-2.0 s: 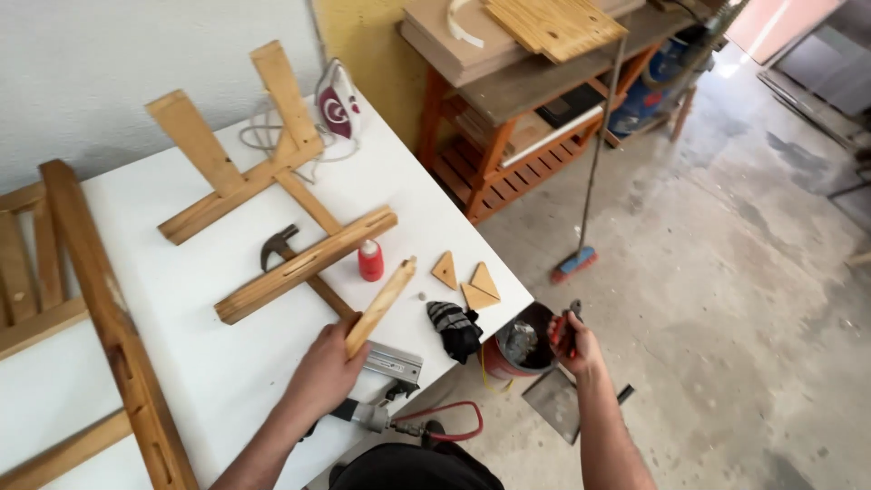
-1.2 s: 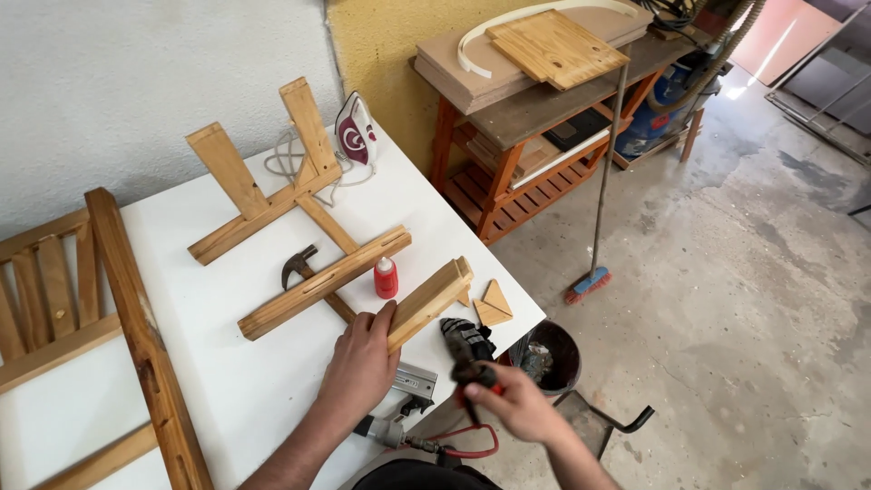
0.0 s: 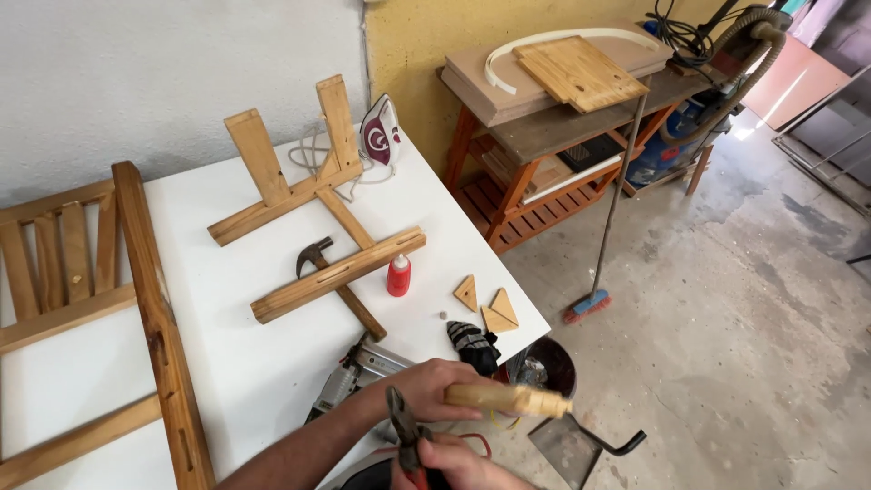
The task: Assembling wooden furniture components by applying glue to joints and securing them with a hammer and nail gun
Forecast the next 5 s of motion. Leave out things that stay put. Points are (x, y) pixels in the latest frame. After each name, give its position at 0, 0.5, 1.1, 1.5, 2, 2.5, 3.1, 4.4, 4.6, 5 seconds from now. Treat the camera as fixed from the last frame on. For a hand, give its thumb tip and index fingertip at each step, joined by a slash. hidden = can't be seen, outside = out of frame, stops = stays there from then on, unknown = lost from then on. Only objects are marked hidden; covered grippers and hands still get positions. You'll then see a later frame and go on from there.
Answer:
flat wooden rail with tenons: (501, 399) (402, 330) (359, 335) (381, 333) (400, 331) (401, 381) outside (294, 452) (299, 447) (287, 432)
red and black pliers: (407, 438) (572, 362) (580, 362) (559, 352) (513, 311) (522, 320) stops
left hand: (476, 411)/(495, 381) (388, 364)/(387, 338) (365, 368)/(348, 359) (388, 363)/(374, 357) (415, 366)/(378, 340) (408, 429)/(358, 388) outside (289, 469)/(286, 458) (293, 468)/(294, 450) (294, 456)/(275, 424)
right hand: (423, 446)/(410, 487) (579, 337)/(555, 350) (589, 349)/(570, 350) (565, 339)/(554, 351) (513, 319)/(525, 307) (420, 388)/(423, 400) outside (348, 465)/(338, 466) (353, 439)/(336, 440) (315, 465)/(308, 443)

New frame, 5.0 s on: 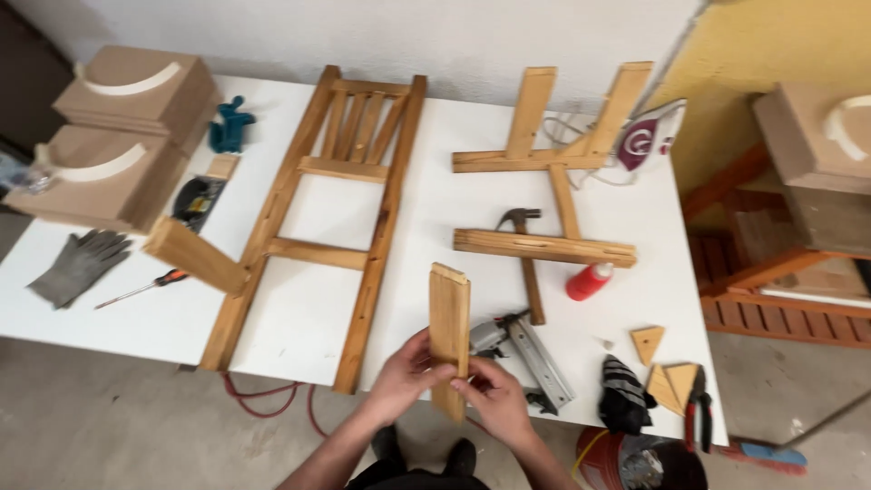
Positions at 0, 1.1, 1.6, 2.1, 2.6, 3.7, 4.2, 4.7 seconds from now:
flat wooden rail with tenons: (449, 340) (374, 275) (385, 277) (414, 281) (431, 265) (468, 273) (477, 283) (460, 277)
left hand: (451, 361)/(444, 328) (349, 298)/(399, 271) (368, 253)/(408, 256) (410, 299)/(420, 255) (429, 263)/(440, 254) (463, 277)/(471, 267) (454, 287)/(482, 306) (458, 302)/(461, 286)
right hand: (453, 379)/(455, 360) (367, 340)/(408, 307) (398, 310)/(408, 290) (391, 328)/(412, 298) (480, 303)/(468, 296) (508, 327)/(535, 287) (492, 298)/(526, 254) (454, 291)/(487, 241)

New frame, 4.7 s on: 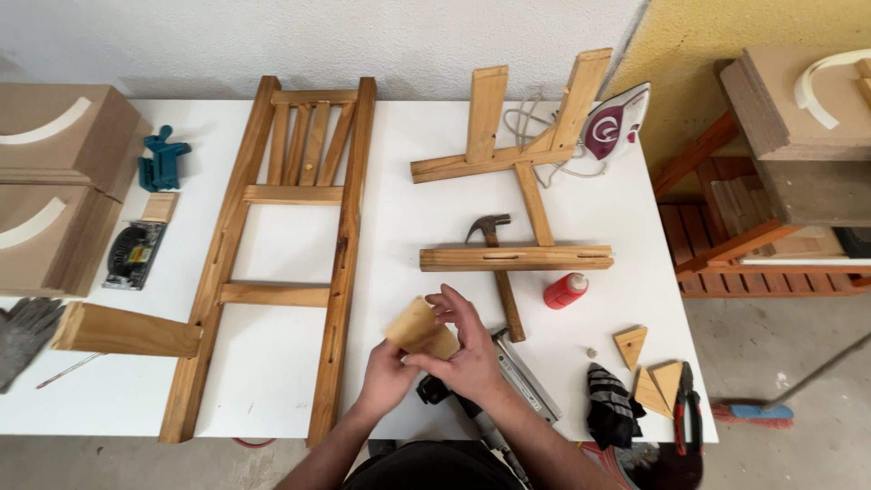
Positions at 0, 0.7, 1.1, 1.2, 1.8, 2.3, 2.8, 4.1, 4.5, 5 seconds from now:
flat wooden rail with tenons: (419, 329) (378, 324) (398, 318) (396, 318) (391, 320) (370, 333) (344, 375) (316, 363) (320, 355) (296, 364)
red glue bottle: (565, 290) (565, 290) (565, 290) (565, 290) (565, 290) (565, 290) (565, 290) (513, 335) (597, 316) (556, 363)
left hand: (423, 352)/(425, 332) (358, 324)/(379, 302) (382, 323)/(371, 276) (379, 324)/(369, 277) (376, 329)/(366, 278) (355, 347)/(348, 288) (317, 387)/(357, 346) (290, 357)/(296, 346) (293, 331)/(309, 321) (282, 339)/(289, 337)
right hand: (412, 354)/(442, 291) (422, 378)/(417, 356) (426, 357)/(404, 352) (423, 357)/(400, 352) (419, 361)/(403, 355) (394, 375)/(379, 359) (376, 422)/(350, 417) (513, 349)/(526, 329) (611, 322)/(616, 270) (540, 379)/(568, 337)

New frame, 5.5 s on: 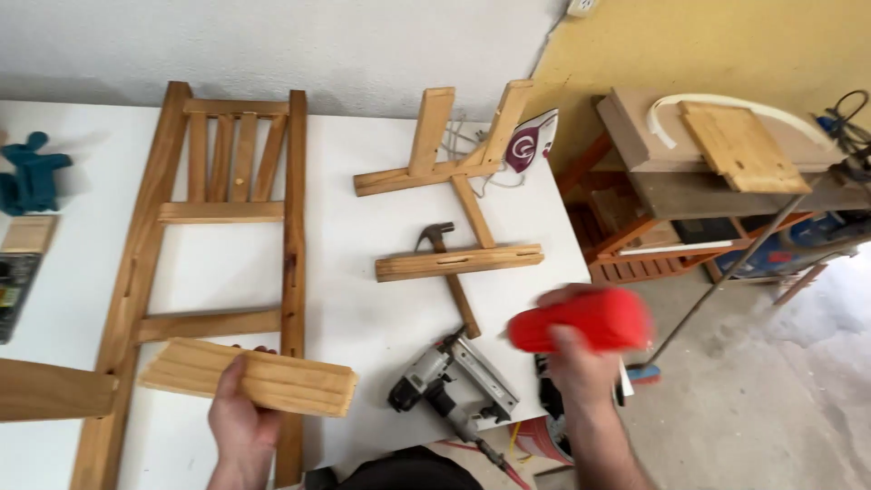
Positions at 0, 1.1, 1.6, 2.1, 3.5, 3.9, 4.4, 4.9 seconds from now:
flat wooden rail with tenons: (249, 378) hidden (310, 370) (258, 377) (387, 309) (422, 322) (355, 308) (338, 311)
red glue bottle: (578, 323) (503, 343) (455, 359) (404, 376) (527, 341) (492, 319) (427, 297) (489, 295)
right hand: (551, 326)/(575, 293) (494, 329)/(501, 328) unknown

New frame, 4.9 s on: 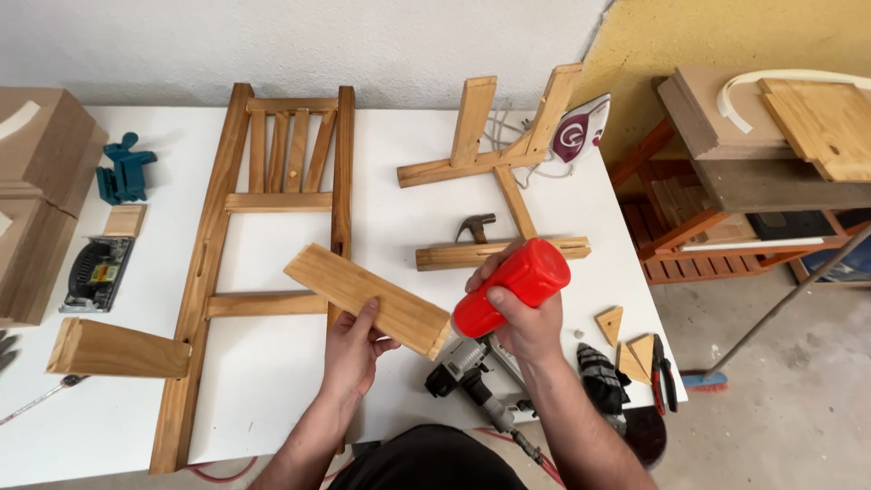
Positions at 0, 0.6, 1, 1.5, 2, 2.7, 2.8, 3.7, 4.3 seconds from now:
flat wooden rail with tenons: (367, 299) (393, 312) (398, 314) (403, 315) (407, 318) (403, 314) (399, 313) stops
red glue bottle: (510, 289) (514, 303) (516, 300) (520, 294) (527, 285) (537, 275) (539, 276) (504, 299) (530, 279)
left hand: (375, 298)/(378, 302) (392, 305)/(397, 318) (397, 306)/(402, 320) (399, 306)/(403, 323) (398, 311)/(408, 315) (395, 310)/(405, 313) (393, 309)/(402, 312) (395, 304)/(394, 316) (395, 306)/(395, 320)
right hand: (484, 298)/(506, 254) (499, 309)/(516, 269) (508, 303)/(516, 269) (516, 292)/(522, 264) (531, 277)/(528, 262) (539, 266)/(534, 255) (537, 264)/(534, 255) (490, 289)/(499, 273) (521, 263)/(531, 251)

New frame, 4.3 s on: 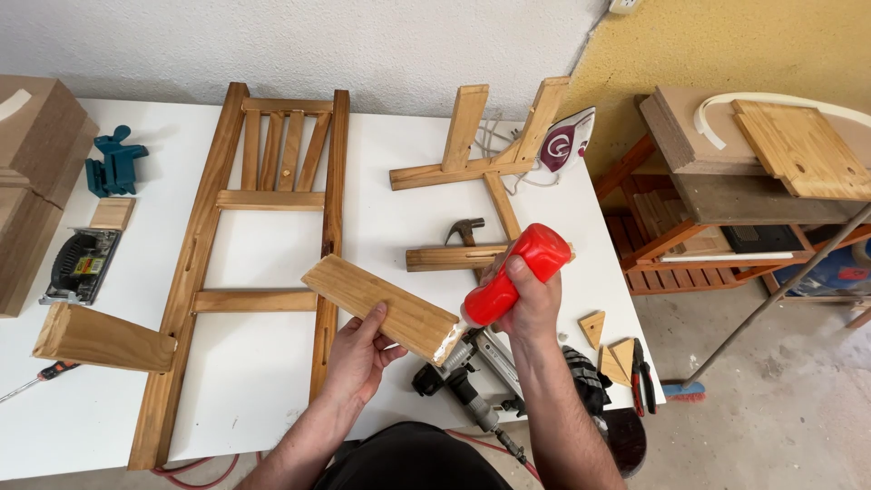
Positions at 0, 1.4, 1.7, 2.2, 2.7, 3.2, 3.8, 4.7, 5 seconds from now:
flat wooden rail with tenons: (384, 308) (399, 323) (405, 330) (393, 310) (410, 283) (355, 309) (412, 326) stops
red glue bottle: (516, 276) (523, 281) (536, 278) (549, 294) (587, 300) (559, 297) (521, 239) stops
left hand: (384, 302)/(383, 316) (389, 315)/(395, 320) (390, 319)/(394, 325) (388, 299)/(362, 288) (396, 302)/(387, 286) (356, 307)/(342, 319) (398, 323)/(399, 321) (408, 326)/(411, 324) (406, 323)/(410, 323)
right hand: (507, 261)/(517, 250) (522, 273)/(518, 263) (552, 270)/(540, 250) (581, 275)/(560, 263) (625, 284)/(597, 270) (583, 286)/(567, 269) (519, 234)/(523, 217) (518, 220)/(518, 210) (519, 222)/(523, 212)

